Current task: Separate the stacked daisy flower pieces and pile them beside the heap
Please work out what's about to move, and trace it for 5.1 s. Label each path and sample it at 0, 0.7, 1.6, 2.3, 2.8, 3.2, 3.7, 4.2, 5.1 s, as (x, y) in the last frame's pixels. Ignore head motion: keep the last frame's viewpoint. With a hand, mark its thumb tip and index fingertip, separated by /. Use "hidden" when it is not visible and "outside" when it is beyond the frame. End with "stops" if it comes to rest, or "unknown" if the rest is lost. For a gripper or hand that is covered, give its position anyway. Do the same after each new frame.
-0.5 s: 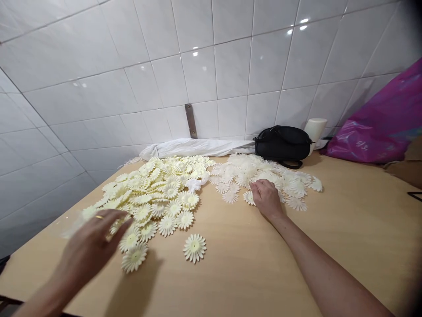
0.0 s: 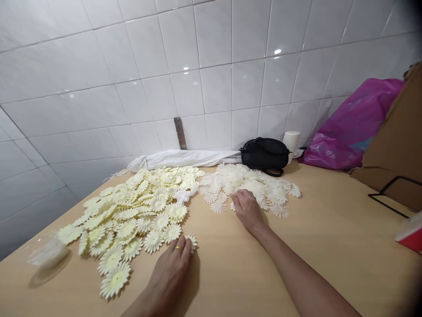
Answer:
stack of pale yellow daisy pieces: (189, 243) (219, 209) (215, 205) (220, 203) (216, 206) (214, 211) (216, 205) stops
left hand: (184, 258)/(192, 250) (220, 205)/(220, 203) (218, 197)/(214, 208) (225, 205)/(215, 210) (217, 201)/(217, 206) (211, 196)/(218, 208) (218, 204)/(218, 206) (216, 202)/(218, 205) (212, 209)/(207, 209)
right hand: (233, 196)/(232, 201) (220, 201)/(225, 211) (216, 202)/(220, 212) (216, 203)/(222, 210) (216, 199)/(217, 208) (214, 204)/(219, 209) (221, 198)/(220, 203) (220, 204)/(220, 209) (249, 187)/(247, 187)

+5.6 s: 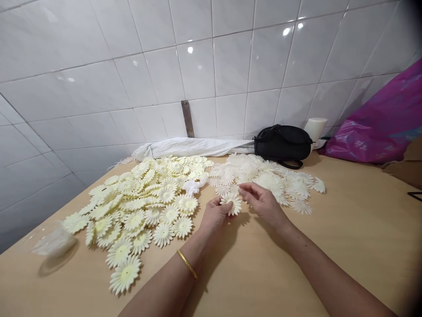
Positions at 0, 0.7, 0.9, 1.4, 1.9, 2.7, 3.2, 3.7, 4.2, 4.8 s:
stack of pale yellow daisy pieces: (231, 203) (230, 207) (235, 203) (236, 200) (234, 199) (230, 204) (237, 203) (231, 201) (233, 199) (239, 209)
left hand: (237, 201)/(235, 199) (223, 187)/(233, 208) (228, 189)/(238, 204) (240, 199)/(239, 200) (232, 192)/(234, 201) (226, 187)/(224, 207) (245, 205)/(242, 206) (235, 202)/(235, 202) (230, 193)/(233, 199) (249, 211)/(245, 208)
right hand: (242, 191)/(240, 190) (230, 208)/(229, 198) (231, 203)/(236, 204) (236, 195)/(240, 204) (235, 195)/(237, 204) (228, 202)/(234, 207) (239, 190)/(239, 204) (233, 200)/(234, 191) (228, 207)/(230, 205) (246, 192)/(247, 200)

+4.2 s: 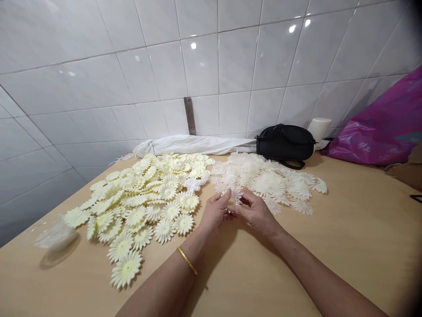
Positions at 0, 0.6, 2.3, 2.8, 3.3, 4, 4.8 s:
stack of pale yellow daisy pieces: (234, 197) (240, 208) (253, 191) (254, 190) (253, 191) (249, 192) (263, 187)
left hand: (231, 191)/(234, 197) (251, 210)/(246, 207) unknown
right hand: (230, 205)/(231, 203) (248, 190)/(248, 199) (248, 187)/(252, 187) (249, 186)/(253, 187) (249, 187)/(254, 189) (247, 186)/(250, 189) (260, 179)/(263, 188)

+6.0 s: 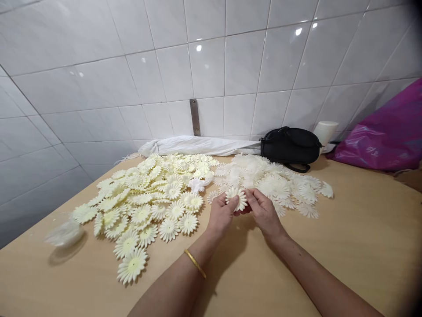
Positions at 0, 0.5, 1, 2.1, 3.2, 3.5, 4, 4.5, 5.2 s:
stack of pale yellow daisy pieces: (237, 198) (234, 209) (236, 210) (241, 202) (220, 190) (243, 202) (241, 200) stops
left hand: (242, 195)/(242, 202) (235, 189)/(234, 208) (247, 200)/(245, 204) (240, 193)/(239, 220) (222, 195)/(217, 193) (241, 202)/(237, 204) (246, 202)/(239, 201) (242, 199)/(240, 201) (238, 192)/(236, 197)
right hand: (245, 192)/(242, 197) (236, 204)/(238, 205) (258, 185)/(261, 193) (246, 194)/(246, 198) (251, 191)/(250, 190) (241, 200)/(243, 198) (243, 197)/(251, 206) (248, 189)/(247, 203) (246, 192)/(245, 201)

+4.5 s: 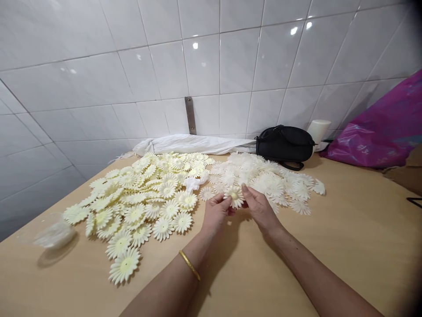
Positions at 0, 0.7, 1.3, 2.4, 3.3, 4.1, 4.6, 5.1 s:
stack of pale yellow daisy pieces: (234, 195) (235, 194) (251, 182) (234, 194) (232, 195) (243, 194) (233, 195) (242, 189)
left hand: (236, 196)/(234, 199) (232, 190)/(230, 195) (218, 188)/(219, 199) (235, 195)/(234, 196) (235, 192)/(234, 203) (239, 197)/(233, 193) (234, 192)/(229, 205) (225, 188)/(222, 200)
right hand: (242, 187)/(241, 200) (240, 190)/(239, 199) (253, 182)/(258, 190) (237, 193)/(244, 202) (238, 191)/(234, 198) (244, 187)/(246, 191) (242, 187)/(237, 189) (246, 187)/(251, 189)

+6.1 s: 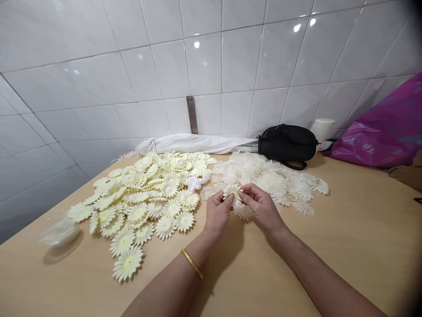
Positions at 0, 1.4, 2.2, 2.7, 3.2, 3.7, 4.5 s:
stack of pale yellow daisy pieces: (233, 195) (235, 195) (233, 198) (236, 196) (241, 194) (247, 188) (234, 190)
left hand: (236, 193)/(231, 204) (236, 195)/(234, 200) (238, 195)/(233, 203) (239, 195)/(233, 202) (235, 190)/(227, 204) (235, 195)/(230, 190) (235, 190)/(226, 202)
right hand: (239, 191)/(239, 193) (250, 183)/(247, 187) (253, 184)/(255, 192) (245, 187)/(240, 193) (246, 187)/(250, 191) (248, 184)/(253, 189) (239, 192)/(238, 197)

